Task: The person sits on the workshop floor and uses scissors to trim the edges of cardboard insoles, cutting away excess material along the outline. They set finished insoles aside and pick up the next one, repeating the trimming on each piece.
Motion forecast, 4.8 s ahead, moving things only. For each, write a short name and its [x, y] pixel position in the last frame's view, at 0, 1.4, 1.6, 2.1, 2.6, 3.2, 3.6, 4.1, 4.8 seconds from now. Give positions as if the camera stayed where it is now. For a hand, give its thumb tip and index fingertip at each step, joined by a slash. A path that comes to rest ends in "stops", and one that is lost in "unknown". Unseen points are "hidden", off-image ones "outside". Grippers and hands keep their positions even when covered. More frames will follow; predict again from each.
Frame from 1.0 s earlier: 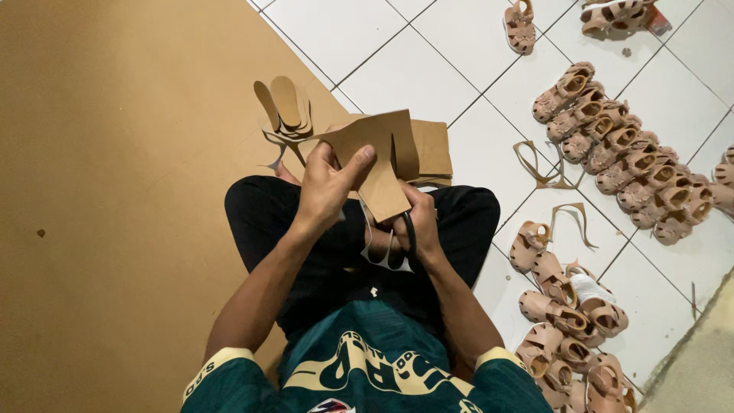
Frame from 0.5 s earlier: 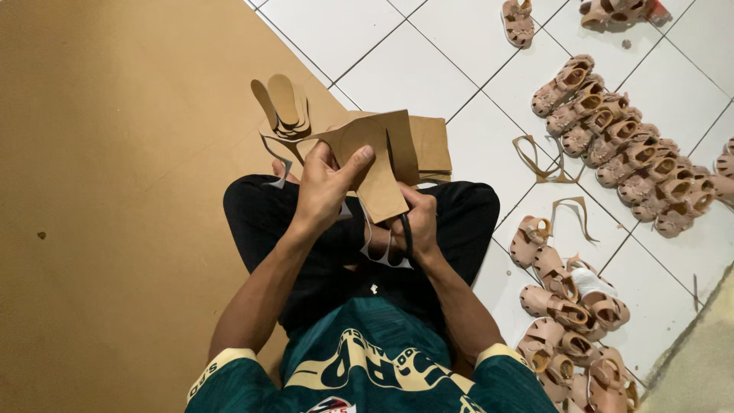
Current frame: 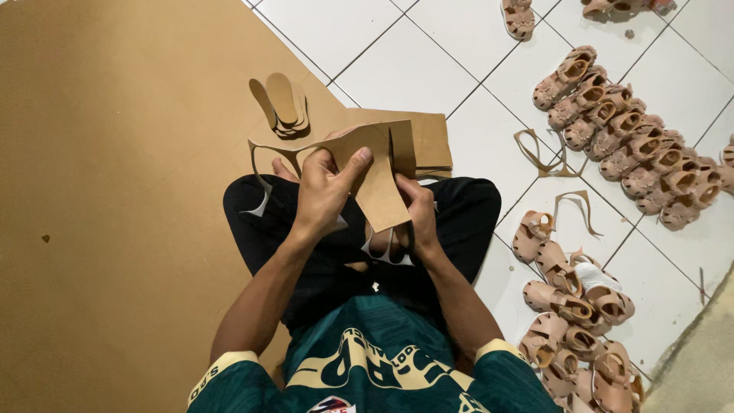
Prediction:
tan cardboard piece with insole outline: [374, 176] [372, 195] [370, 195] [368, 202] [361, 200] [351, 181] [342, 153] [336, 157] [334, 153]
black scissors: [397, 184] [398, 187] [397, 187] [398, 191] [397, 189] [398, 184] [388, 167] [383, 160] [390, 163]
left hand: [367, 153]/[366, 137] [374, 172]/[367, 178] [373, 169]/[363, 180] [376, 175]/[370, 183] [373, 176]/[356, 177] [351, 130]/[363, 128] [360, 147]/[375, 157] [361, 149]/[338, 116] [359, 152]/[344, 112]
right hand: [379, 200]/[381, 183] [388, 196]/[386, 184] [387, 196]/[385, 186] [388, 197]/[385, 190] [387, 201]/[386, 195] [386, 198]/[387, 199] [375, 174]/[372, 177] [372, 171]/[369, 170] [378, 177]/[371, 170]

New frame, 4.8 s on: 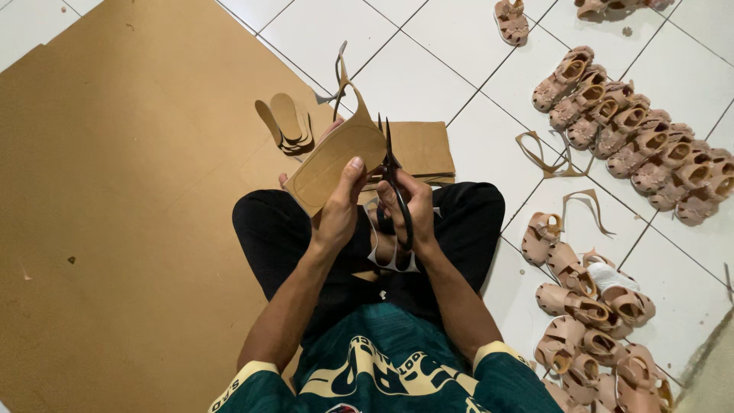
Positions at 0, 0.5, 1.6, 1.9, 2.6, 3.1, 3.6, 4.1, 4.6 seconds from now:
tan cardboard piece with insole outline: [335, 164] [334, 159] [327, 151] [329, 148] [330, 140] stops
left hand: [359, 162]/[342, 125] [356, 159]/[347, 124] [352, 157]/[355, 153] [354, 156]/[355, 152] [355, 152]/[357, 166] [354, 150]/[356, 151] [354, 152]/[359, 163] [356, 150]/[353, 157] [356, 152]/[356, 153]
right hand: [378, 185]/[372, 179] [379, 189]/[376, 182] [375, 185]/[371, 181] [377, 187]/[372, 180] [378, 189]/[374, 183] [379, 183]/[377, 184] [380, 192]/[374, 189] [376, 188]/[377, 189] [379, 193]/[378, 198]

